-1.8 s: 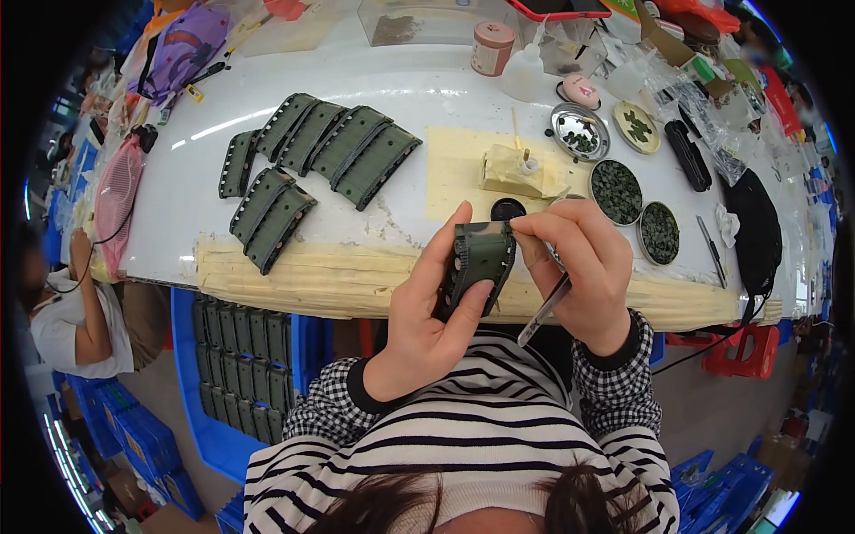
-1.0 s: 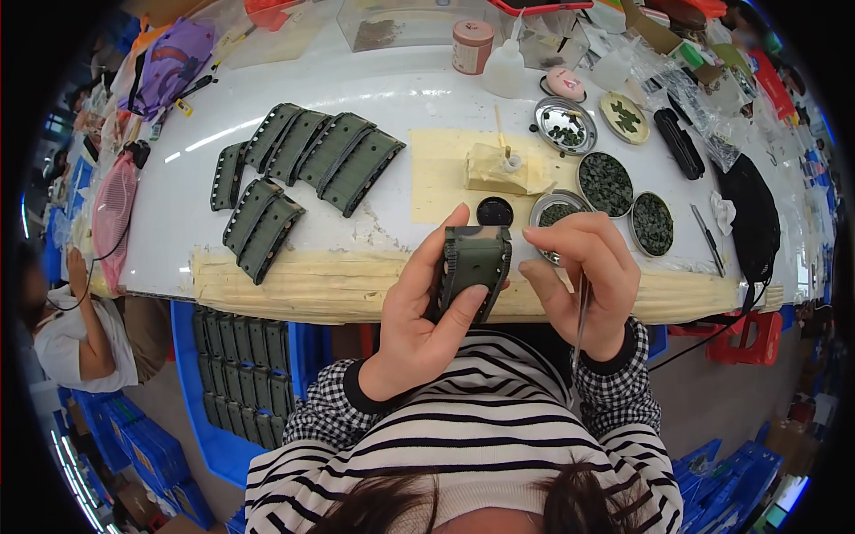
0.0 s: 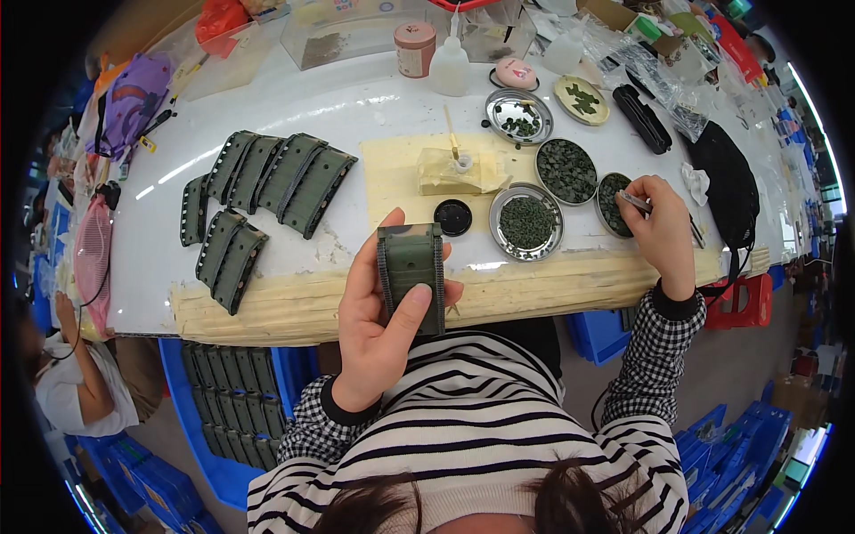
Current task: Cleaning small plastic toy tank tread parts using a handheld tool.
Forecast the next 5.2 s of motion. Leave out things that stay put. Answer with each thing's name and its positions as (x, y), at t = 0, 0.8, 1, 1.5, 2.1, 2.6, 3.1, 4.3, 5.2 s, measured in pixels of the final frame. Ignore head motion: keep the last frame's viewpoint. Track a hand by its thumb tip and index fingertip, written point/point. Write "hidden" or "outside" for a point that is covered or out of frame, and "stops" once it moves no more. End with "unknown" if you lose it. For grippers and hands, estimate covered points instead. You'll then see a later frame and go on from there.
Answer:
green camouflage toy tank hull: (412, 278) (414, 275) (414, 275) (405, 273) (429, 279) (435, 292) (437, 286) (449, 287) (439, 277)
metal tweezers: (636, 203) (526, 328) (510, 345) (477, 366) (509, 327) (485, 337) (485, 352) (515, 341) (577, 302)
left hand: (421, 288)/(390, 216) (430, 299)/(443, 278) (412, 286)/(430, 293) (425, 288)/(437, 291) (432, 296)/(369, 220) (442, 301)/(413, 222) (443, 301)/(414, 221) (448, 307)/(432, 231) (441, 300)/(427, 230)
right hand: (626, 202)/(635, 199) (449, 298)/(437, 275) (437, 301)/(421, 279) (469, 307)/(446, 280) (469, 262)/(468, 242) (467, 274)/(451, 242) (457, 288)/(444, 259) (454, 283)/(456, 253) (504, 243)/(501, 210)

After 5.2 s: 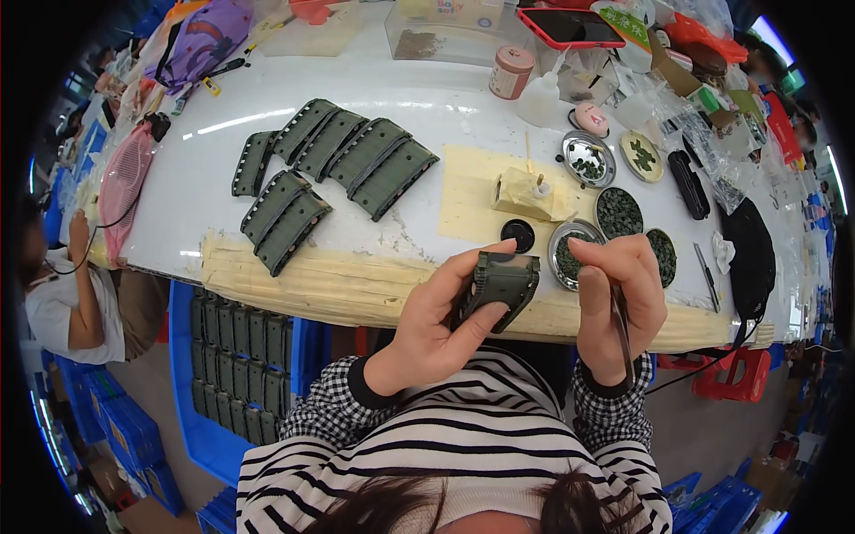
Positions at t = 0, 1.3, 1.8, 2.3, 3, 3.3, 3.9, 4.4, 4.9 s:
green camouflage toy tank hull: (500, 287) (475, 288) (477, 288) (490, 294) (494, 301) (485, 299) (472, 289) (466, 293) (474, 308)
metal tweezers: (623, 331) (561, 356) (562, 354) (531, 383) (592, 385) (574, 370) (618, 281) (583, 222) (623, 274)
thin glue applicator needle: (540, 182) (540, 182) (540, 182) (540, 182) (540, 182) (540, 182) (540, 182) (550, 180) (523, 245)
left hand: (497, 309)/(499, 241) (423, 252)/(499, 248) (423, 251)/(503, 250) (458, 282)/(518, 266) (451, 275)/(518, 258) (435, 265)/(507, 265) (419, 244)/(504, 256) (434, 234)/(488, 257) (446, 246)/(509, 263)
right hand: (569, 268)/(578, 239) (512, 294)/(516, 255) (515, 297)/(519, 255) (489, 324)/(495, 288) (538, 308)/(561, 288) (535, 300)/(543, 275) (574, 229)/(586, 205) (563, 182)/(564, 171) (556, 234)/(545, 222)

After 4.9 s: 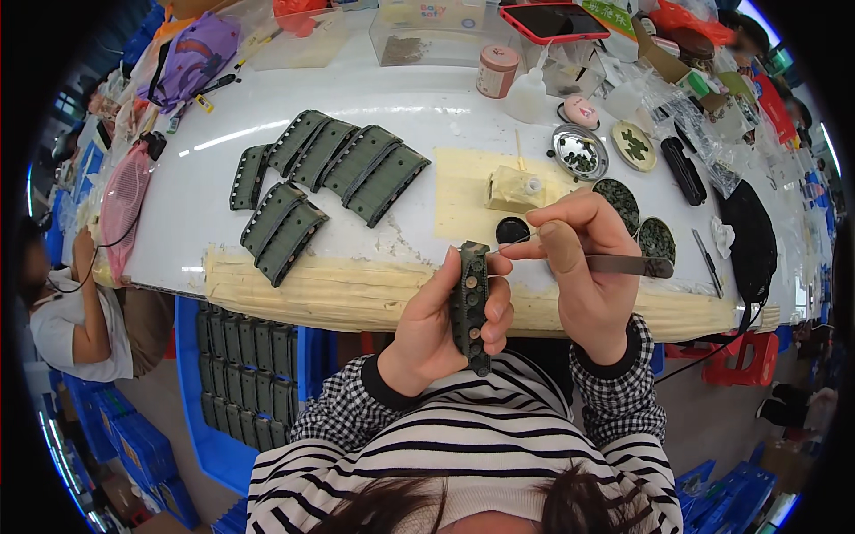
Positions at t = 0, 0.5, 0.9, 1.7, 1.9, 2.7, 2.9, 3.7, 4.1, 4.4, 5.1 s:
green camouflage toy tank hull: (472, 307) (474, 306) (472, 282) (473, 291) (472, 291) (465, 283) (441, 292) (199, 217) (225, 183) stops
green camouflage toy tank hull: (290, 242) (290, 242) (290, 242) (290, 242) (290, 242) (290, 242) (290, 242) (290, 242) (290, 242) (292, 239) (350, 275)
metal tweezers: (617, 264) (616, 262) (572, 217) (599, 286) (598, 286) (556, 207) (609, 232) (620, 286) (610, 289) (609, 304) (545, 337)
thin glue applicator needle: (514, 242) (515, 239) (539, 178) (506, 255) (505, 255) (537, 174) stops
left hand: (441, 247)/(504, 261) (445, 248)/(507, 263) (432, 243)/(489, 234) (494, 302)/(473, 240) (494, 302)/(473, 240) (423, 267)/(482, 249) (447, 298)/(456, 259) (210, 210)/(184, 210) (234, 168)/(218, 172) (292, 241)/(269, 210) (347, 299)/(356, 277)
right hand: (546, 228)/(536, 217) (546, 226)/(535, 216) (550, 181)/(557, 172) (532, 237)/(526, 234) (532, 237)/(527, 234) (545, 180)/(546, 164) (570, 190)/(574, 167) (585, 246)/(582, 240) (576, 253)/(573, 245) (574, 260)/(573, 252) (484, 336)/(499, 266)

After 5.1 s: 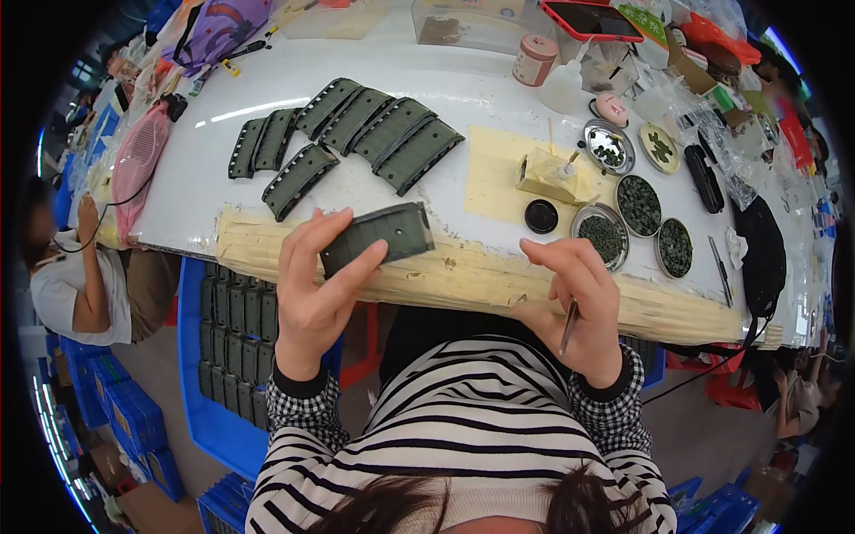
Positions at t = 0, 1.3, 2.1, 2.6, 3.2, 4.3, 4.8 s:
green camouflage toy tank hull: (377, 240) (482, 261) (493, 258) (513, 250) (518, 260) (469, 238) (457, 241)
metal tweezers: (570, 320) (648, 255) (656, 235) (618, 287) (610, 285) (617, 241) (604, 239)
left hand: (369, 267)/(382, 243) (481, 267)/(482, 223) (494, 263)/(505, 255) (524, 254)/(533, 244) (506, 241)/(527, 239) (477, 245)/(454, 186) (444, 228)/(443, 197)
right hand: (508, 316)/(530, 244) (625, 235)/(623, 219) (625, 218)/(618, 213) (561, 272)/(570, 251) (565, 270)/(558, 250) (583, 220)/(572, 213) (568, 223)/(563, 216)

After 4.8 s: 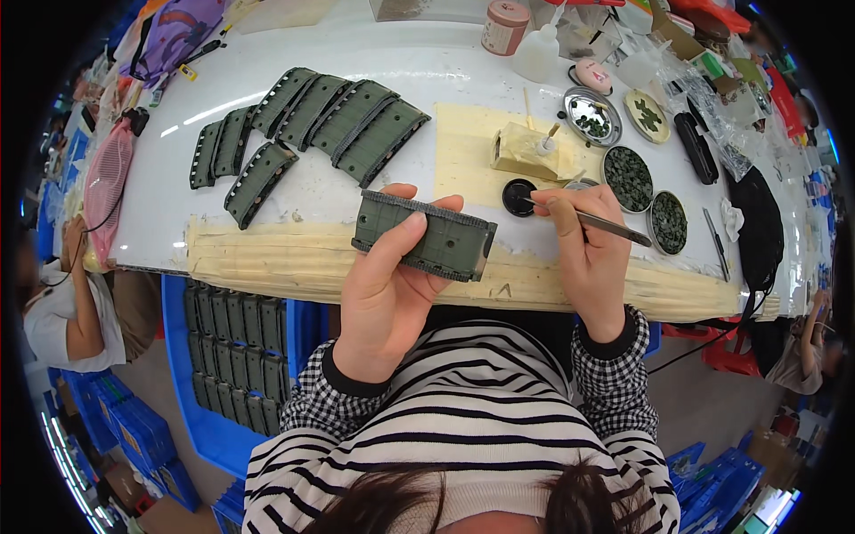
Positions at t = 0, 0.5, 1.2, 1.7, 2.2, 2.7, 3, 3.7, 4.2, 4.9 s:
green camouflage toy tank hull: (425, 236) (434, 241) (433, 243) (433, 248) (436, 252) (440, 251) (437, 250) (436, 244) (465, 246) (477, 255)
metal tweezers: (592, 220) (604, 273) (594, 274) (587, 304) (580, 333) (583, 333) (582, 329) (649, 226) (642, 215) (650, 222)
left hand: (411, 222)/(408, 187) (423, 229)/(432, 195) (423, 225)/(429, 197) (421, 233)/(426, 197) (417, 243)/(425, 194) (422, 243)/(427, 194) (422, 242)/(427, 193) (434, 240)/(437, 198) (469, 243)/(444, 168) (457, 228)/(478, 242)
right hand: (551, 204)/(544, 197) (563, 262)/(536, 245) (544, 265)/(526, 248) (535, 287)/(526, 267) (526, 320)/(524, 291) (527, 322)/(530, 289) (530, 312)/(527, 285) (622, 206)/(612, 200) (612, 196)/(604, 192) (618, 201)/(604, 199)

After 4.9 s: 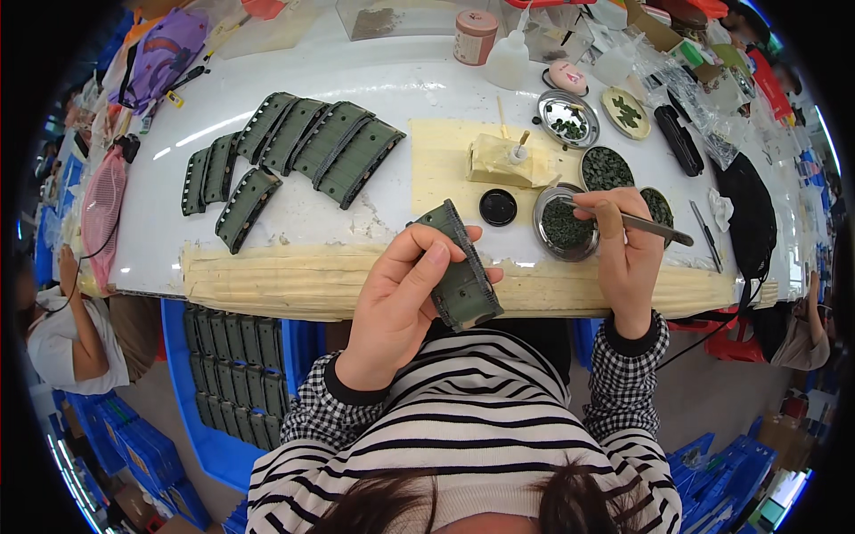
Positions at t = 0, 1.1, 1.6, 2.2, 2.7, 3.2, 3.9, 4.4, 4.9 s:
green camouflage toy tank hull: (454, 267) (487, 286) (486, 284) (429, 242) (424, 227) (425, 228) (427, 230) (423, 229) (474, 264)
metal tweezers: (631, 220) (581, 285) (580, 283) (571, 224) (558, 308) (551, 304) (544, 328) (588, 320) (557, 262)
left hand: (433, 243)/(455, 254) (460, 241)/(477, 277) (462, 243)/(485, 275) (415, 243)/(394, 172) (402, 220)/(389, 171) unknown
right hand: (596, 203)/(582, 201) (524, 287)/(512, 268) (530, 279)/(513, 266) (527, 212)/(523, 207) (506, 301)/(492, 281) (494, 297)/(482, 276) (482, 319)/(475, 293) (579, 325)/(533, 276) (486, 289)/(528, 271)

